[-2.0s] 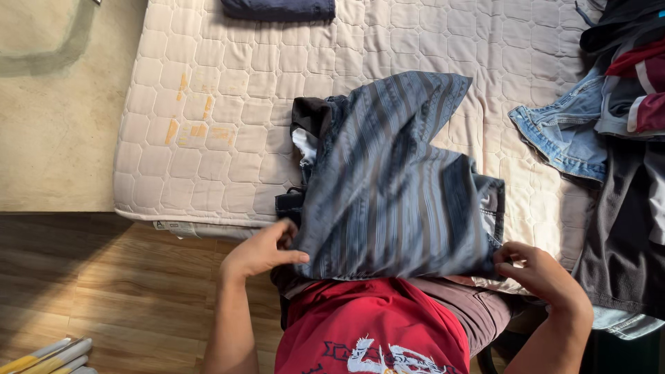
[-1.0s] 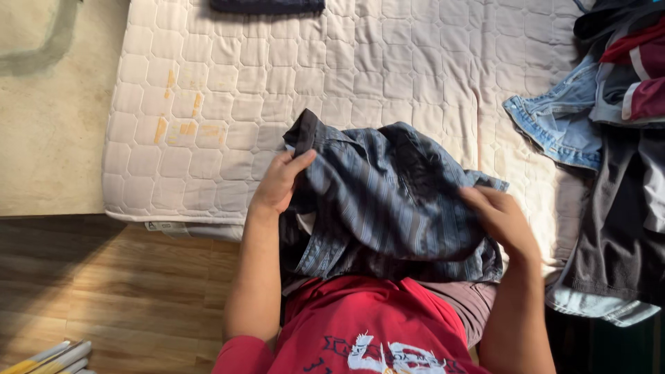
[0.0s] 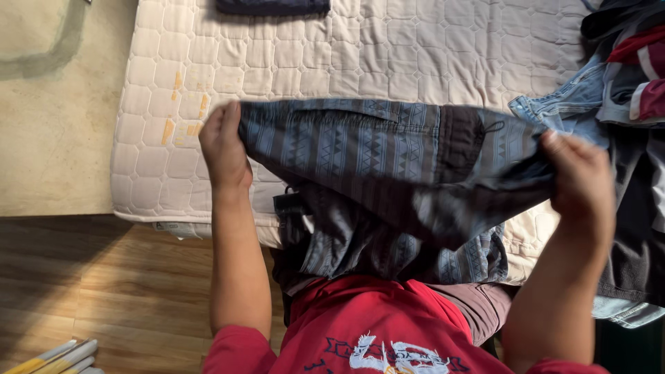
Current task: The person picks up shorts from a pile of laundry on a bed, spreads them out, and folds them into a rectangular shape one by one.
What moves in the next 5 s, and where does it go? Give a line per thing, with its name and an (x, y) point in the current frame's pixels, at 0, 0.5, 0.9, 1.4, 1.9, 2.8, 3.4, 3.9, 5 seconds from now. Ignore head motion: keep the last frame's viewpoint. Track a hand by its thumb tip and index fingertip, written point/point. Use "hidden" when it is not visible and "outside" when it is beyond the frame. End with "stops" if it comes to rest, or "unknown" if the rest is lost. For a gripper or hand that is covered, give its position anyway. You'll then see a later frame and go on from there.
blue-gray striped patterned shorts: (393, 182) (396, 149) (391, 152) (385, 151) (393, 146) (391, 144) (385, 142) (384, 142) (400, 11)
left hand: (231, 106)/(242, 109) (251, 29)/(243, 27) (315, 150)/(305, 157) (306, 197)/(290, 196) (299, 234)/(295, 230) (315, 221)/(295, 186) (292, 213)/(292, 206) (237, 190)/(236, 180) (243, 56)/(219, 43)
right hand: (550, 137)/(538, 142) (556, 2)/(559, 6) (451, 157)/(465, 153) (476, 199)/(483, 202) (492, 209)/(493, 209) (502, 200)/(514, 191) (509, 231)/(524, 217) (566, 184)/(561, 176) outside

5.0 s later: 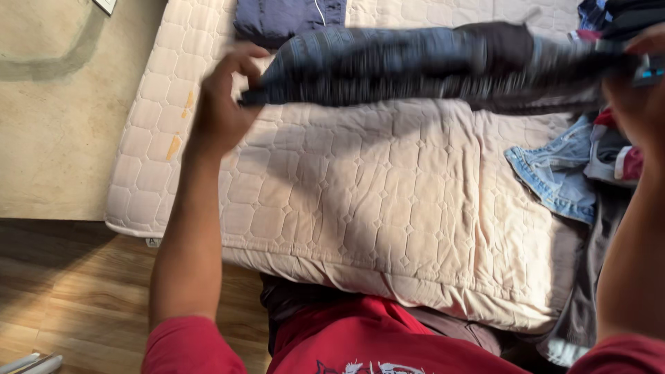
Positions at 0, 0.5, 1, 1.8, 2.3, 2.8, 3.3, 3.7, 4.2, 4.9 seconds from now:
blue-gray striped patterned shorts: (426, 68) (392, 198) (394, 195) (391, 188) (384, 184) (387, 184) (387, 177) (387, 191) (396, 194) (396, 195)
left hand: (278, 93)/(259, 80) (271, 246)/(272, 231) (309, 146)/(288, 151) (368, 164)/(360, 133) (369, 174)/(355, 134) (370, 176)/(357, 134) (408, 230)/(390, 195) (378, 209)/(372, 208) (303, 140)/(294, 149) (305, 132)/(286, 138)
right hand: (620, 77)/(626, 68) (499, 280)/(496, 262) (490, 150)/(496, 151) (508, 113)/(504, 128) (428, 147)/(442, 151) (500, 114)/(490, 119) (473, 178)/(479, 184) (506, 214)/(507, 212) (491, 207)/(504, 219) (405, 128)/(427, 136)

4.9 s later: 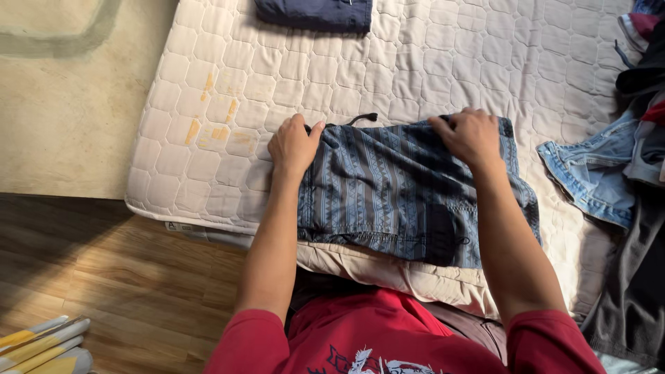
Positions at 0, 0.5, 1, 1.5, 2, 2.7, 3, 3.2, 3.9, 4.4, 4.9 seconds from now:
blue-gray striped patterned shorts: (416, 192) (408, 187) (407, 183) (409, 176) (413, 188) (407, 187) (406, 191) (406, 193) (410, 199) (410, 194) (463, 194)
left hand: (323, 124)/(302, 130) (292, 118)/(286, 133) (297, 119)/(289, 134) (298, 199)/(279, 192) (354, 166)/(346, 133) (354, 153)/(347, 122) (355, 160)/(346, 122) (353, 159)/(348, 129) (319, 174)/(300, 166) (317, 171)/(326, 152) (525, 239)/(513, 175)
right hand: (429, 122)/(451, 131) (448, 106)/(461, 120) (455, 96)/(469, 112) (434, 258)/(449, 213) (362, 174)/(374, 144) (457, 137)/(447, 100) (469, 156)/(466, 153) (483, 177)/(480, 169) (434, 197)/(428, 165) (423, 195)/(438, 166) (511, 170)/(503, 173)

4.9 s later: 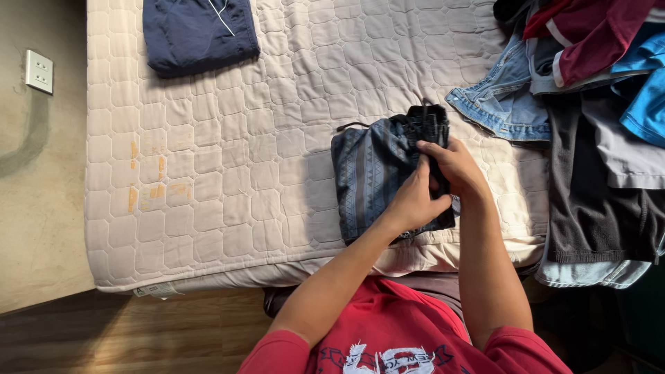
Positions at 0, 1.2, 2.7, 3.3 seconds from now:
blue-gray striped patterned shorts: (390, 177) (414, 185) (204, 10) (198, 19)
left hand: (450, 197)/(420, 145) (453, 128)/(444, 107) (197, 49)/(173, 51) (172, 63)/(153, 72)
right hand: (421, 140)/(420, 145) (433, 221)/(442, 218) (248, 17)/(263, 15) (251, 44)/(262, 37)

